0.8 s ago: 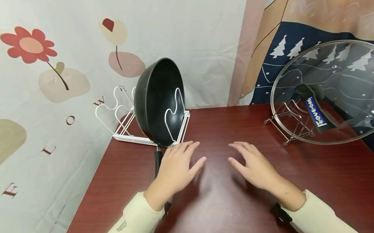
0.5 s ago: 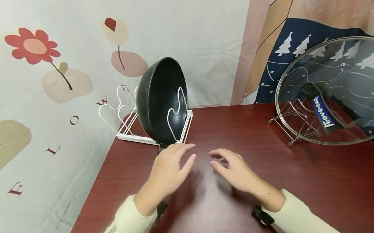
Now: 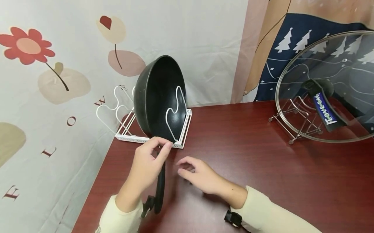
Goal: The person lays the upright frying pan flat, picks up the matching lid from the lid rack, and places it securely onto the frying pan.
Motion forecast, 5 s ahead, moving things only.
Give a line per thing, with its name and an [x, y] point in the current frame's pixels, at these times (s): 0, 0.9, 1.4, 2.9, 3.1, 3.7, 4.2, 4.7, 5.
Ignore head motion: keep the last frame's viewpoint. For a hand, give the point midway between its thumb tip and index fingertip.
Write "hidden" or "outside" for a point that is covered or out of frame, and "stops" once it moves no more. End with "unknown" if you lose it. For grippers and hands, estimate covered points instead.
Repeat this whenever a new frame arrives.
black frying pan: [160, 100] [160, 101] [159, 101] [160, 101] [160, 100] [159, 99] [156, 97] [154, 95] [153, 94]
left hand: [166, 146] [145, 143] [149, 147] [168, 157] [168, 156] stops
right hand: [172, 169] [154, 176] [152, 184] [150, 188] [149, 188] [149, 189] [147, 190] [147, 192] [146, 193]

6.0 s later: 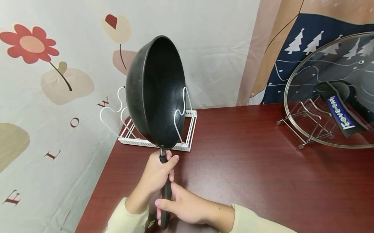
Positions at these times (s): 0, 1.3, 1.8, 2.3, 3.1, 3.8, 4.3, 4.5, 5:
black frying pan: [156, 93] [146, 86] [137, 81] [130, 77] [134, 70] [160, 70] [168, 71] [174, 71] [184, 74]
left hand: [169, 160] [165, 163] [163, 167] [161, 169] [165, 167] [176, 166] [181, 163] [183, 163] [192, 163]
right hand: [150, 202] [146, 212] [145, 216] [141, 218] [144, 220] [154, 220] [158, 215] [160, 212] [169, 209]

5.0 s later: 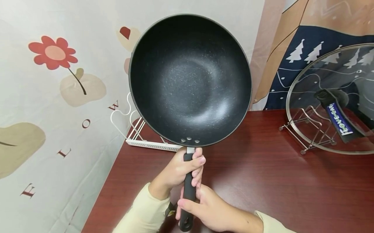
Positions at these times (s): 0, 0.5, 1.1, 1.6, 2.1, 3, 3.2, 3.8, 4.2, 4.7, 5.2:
black frying pan: [190, 80] [200, 80] [214, 85] [215, 85] [223, 92] [230, 99] [231, 99] [236, 104] [239, 108] [243, 114] [245, 120]
left hand: [195, 163] [205, 164] [215, 162] [215, 163] [216, 168] [220, 171] [220, 171] [223, 174] [224, 176] [225, 176] [227, 178]
right hand: [174, 205] [176, 205] [183, 207] [226, 177] [289, 97] [277, 96] [277, 95] [282, 98] [285, 103] [287, 108] [289, 113]

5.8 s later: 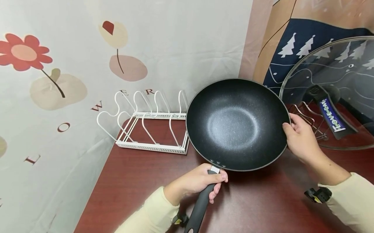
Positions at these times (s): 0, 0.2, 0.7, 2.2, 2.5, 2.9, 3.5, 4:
black frying pan: [238, 125] [237, 127] [236, 129] [235, 134] stops
right hand: [279, 117] [278, 119] [274, 122] [271, 127] stops

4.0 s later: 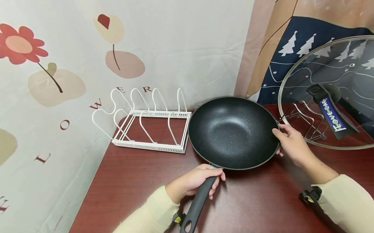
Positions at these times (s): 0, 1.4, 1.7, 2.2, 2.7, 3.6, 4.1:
glass lid with black handle: [335, 93] [335, 93] [335, 93] [345, 93] [345, 93] [349, 93] [354, 93]
left hand: [219, 176] [218, 176] [218, 176] [215, 177] [204, 174] [238, 142] [257, 120]
right hand: [271, 126] [331, 109] [334, 108] [328, 108] [326, 109] stops

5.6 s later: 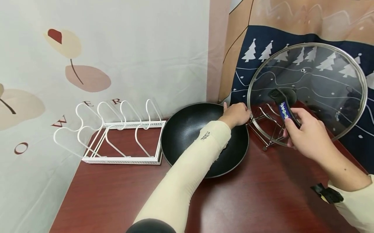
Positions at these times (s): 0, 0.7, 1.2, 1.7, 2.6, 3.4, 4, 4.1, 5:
glass lid with black handle: [307, 95] [307, 94] [307, 94] [307, 94] [307, 94] [308, 93] [310, 89] [311, 88] [317, 80]
left hand: [244, 112] [246, 113] [245, 111] [244, 110] [244, 113] [244, 111] [246, 108] [246, 106] [248, 100]

